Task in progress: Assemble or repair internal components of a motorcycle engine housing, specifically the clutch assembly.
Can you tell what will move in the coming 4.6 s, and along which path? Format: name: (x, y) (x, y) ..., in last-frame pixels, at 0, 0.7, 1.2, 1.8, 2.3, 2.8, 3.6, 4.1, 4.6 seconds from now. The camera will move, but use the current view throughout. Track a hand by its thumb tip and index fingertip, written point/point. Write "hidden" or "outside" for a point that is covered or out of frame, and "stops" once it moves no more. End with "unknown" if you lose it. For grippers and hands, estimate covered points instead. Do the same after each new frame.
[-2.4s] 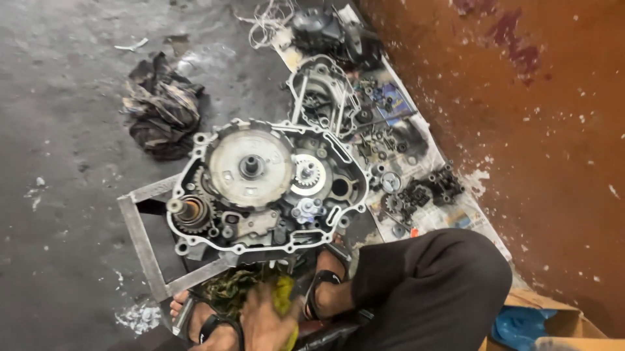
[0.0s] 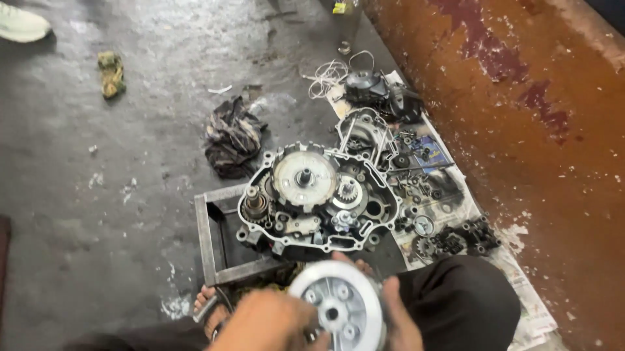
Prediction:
round silver clutch hub assembly: (333, 312) (318, 160) (319, 156) (317, 160) stops
left hand: (317, 336)/(310, 326) (318, 172)/(304, 168) (320, 171)/(306, 174) (320, 172)/(305, 175) (321, 174)/(304, 180) (320, 170)/(307, 180) (318, 175)/(303, 175) (317, 176)/(303, 176) (311, 173)/(298, 170)
right hand: (392, 267)/(334, 255) (331, 153)/(323, 141) (332, 145)/(323, 135) (324, 150)/(317, 139) (324, 150)/(314, 139) (325, 148)/(315, 139) (326, 151)/(320, 144) (327, 153)/(315, 142) (330, 156)/(327, 148)

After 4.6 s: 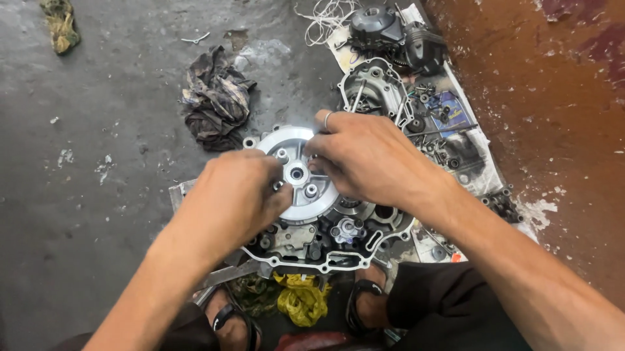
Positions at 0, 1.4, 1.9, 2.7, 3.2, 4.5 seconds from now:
left hand: (289, 191)/(272, 185) (285, 191)/(269, 183) (287, 189)/(273, 182) (288, 185)/(284, 172) (280, 171)/(277, 161) (288, 183)/(278, 174)
right hand: (317, 163)/(313, 150) (322, 171)/(316, 160) (324, 171)/(317, 162) (327, 168)/(321, 155) (323, 172)/(328, 161) (319, 163)/(315, 150)

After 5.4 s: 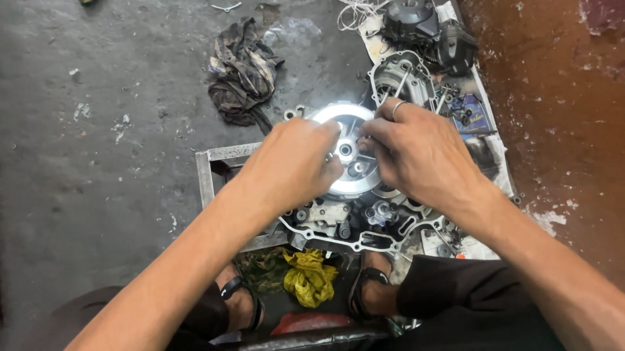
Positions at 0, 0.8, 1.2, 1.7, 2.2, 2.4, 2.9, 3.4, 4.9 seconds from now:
right hand: (366, 147)/(366, 132) (364, 148)/(364, 134) (363, 145)/(356, 129) (348, 211)/(349, 117) (350, 207)/(348, 84) (347, 205)/(336, 86) (347, 201)/(343, 104) (350, 212)/(344, 99) (368, 144)/(361, 134)

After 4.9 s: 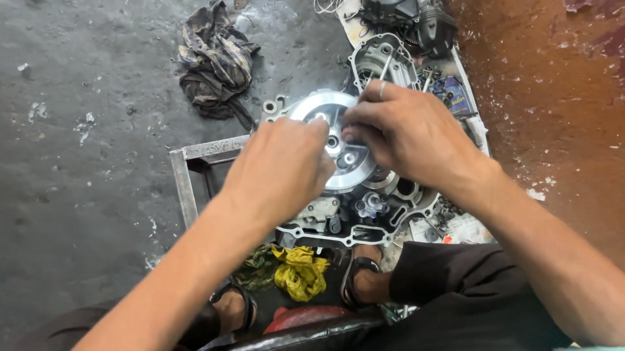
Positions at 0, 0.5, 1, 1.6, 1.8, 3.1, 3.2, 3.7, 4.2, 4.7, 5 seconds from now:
left hand: (322, 154)/(312, 144) (321, 150)/(311, 139) (316, 147)/(312, 136) (320, 148)/(308, 138) (314, 146)/(304, 138) (309, 149)/(308, 142) (310, 149)/(307, 143) (321, 152)/(310, 148) (308, 149)/(302, 142) (315, 151)/(306, 140) (315, 150)/(306, 142)
right hand: (356, 135)/(349, 124) (353, 130)/(349, 118) (352, 137)/(353, 126) (352, 134)/(354, 124) (349, 137)/(353, 125) (346, 132)/(345, 118) (347, 132)/(345, 118) (358, 123)/(343, 111) (347, 137)/(348, 123) stops

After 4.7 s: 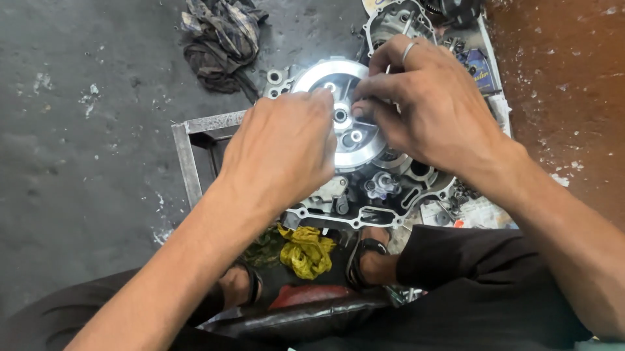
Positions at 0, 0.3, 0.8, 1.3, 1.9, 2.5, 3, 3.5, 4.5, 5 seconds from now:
left hand: (322, 133)/(313, 120) (322, 132)/(312, 122) (324, 133)/(312, 123) (327, 128)/(306, 130) (332, 130)/(305, 135) (334, 129)/(306, 132) (334, 129)/(306, 135) (337, 130)/(307, 136) stops
right hand: (365, 113)/(359, 99) (362, 116)/(362, 101) (365, 123)/(365, 70) (380, 176)/(387, 71) (383, 172)/(381, 85) (406, 144)/(387, 88) (401, 134)/(384, 96) (406, 129)/(387, 100) (402, 109)/(389, 100) (404, 109)/(390, 84)

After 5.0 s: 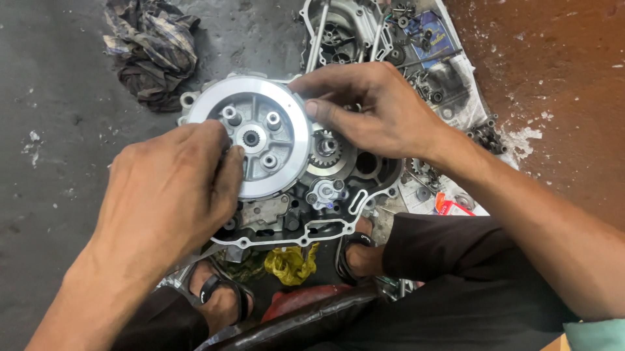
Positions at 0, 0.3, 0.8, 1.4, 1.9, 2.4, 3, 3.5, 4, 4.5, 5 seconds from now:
left hand: (235, 152)/(209, 165) (227, 156)/(207, 162) (222, 154)/(212, 154) (220, 156)/(215, 147) (221, 165)/(218, 156) (217, 163)/(212, 155) (222, 167)/(217, 156) (233, 166)/(217, 154) (240, 166)/(218, 152) (244, 169)/(219, 150) (240, 170)/(216, 157)
right hand: (309, 113)/(293, 86) (278, 140)/(262, 105) (270, 141)/(273, 123) (271, 141)/(271, 125) (275, 136)/(277, 122) (267, 136)/(270, 121) (276, 138)/(272, 124) (279, 140)/(276, 123) (279, 141)/(278, 124) (282, 143)/(282, 117) (302, 213)/(225, 75)

